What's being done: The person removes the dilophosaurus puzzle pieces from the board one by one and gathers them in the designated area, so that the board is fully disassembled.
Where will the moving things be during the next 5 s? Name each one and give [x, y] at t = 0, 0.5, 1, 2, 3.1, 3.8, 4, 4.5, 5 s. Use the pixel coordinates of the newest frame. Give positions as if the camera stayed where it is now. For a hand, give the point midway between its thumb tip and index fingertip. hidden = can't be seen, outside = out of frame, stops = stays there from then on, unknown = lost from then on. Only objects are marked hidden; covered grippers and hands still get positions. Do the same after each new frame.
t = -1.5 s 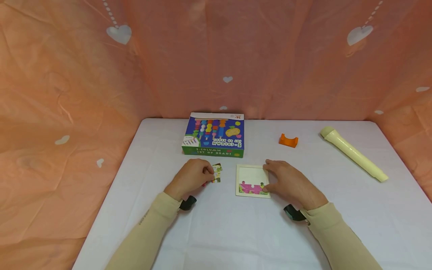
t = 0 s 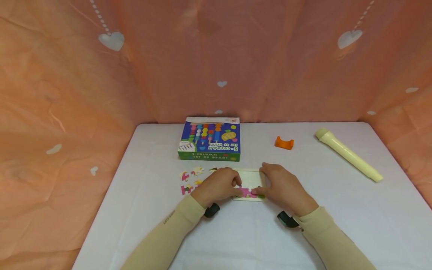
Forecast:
pink and green corner puzzle piece: [243, 193] [243, 192] [242, 192] [222, 189] [187, 203] stops
left hand: [239, 191] [239, 191] [240, 188] [220, 183] [184, 193] [247, 188] [249, 191] [248, 194] [247, 194]

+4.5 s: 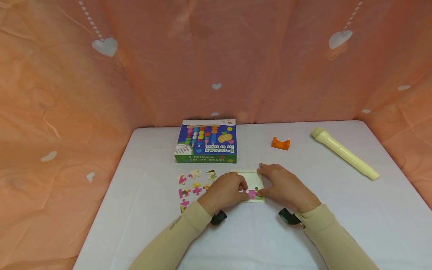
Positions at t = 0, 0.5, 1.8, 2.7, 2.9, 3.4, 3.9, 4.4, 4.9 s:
mostly pink edge puzzle piece: [251, 195] [251, 195] [250, 194] [204, 193] [199, 199] stops
left hand: [246, 195] [245, 196] [245, 191] [200, 189] [194, 195] [194, 199] [205, 192] [253, 194] [254, 194]

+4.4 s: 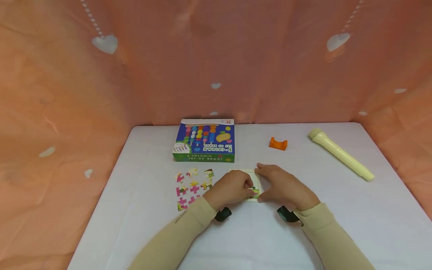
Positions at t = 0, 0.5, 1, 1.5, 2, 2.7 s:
mostly green corner puzzle piece: [255, 192] [255, 193] [255, 193] [256, 193] [255, 193] [219, 192]
left hand: [250, 193] [252, 193] [252, 193] [253, 190] [252, 187] [217, 185]

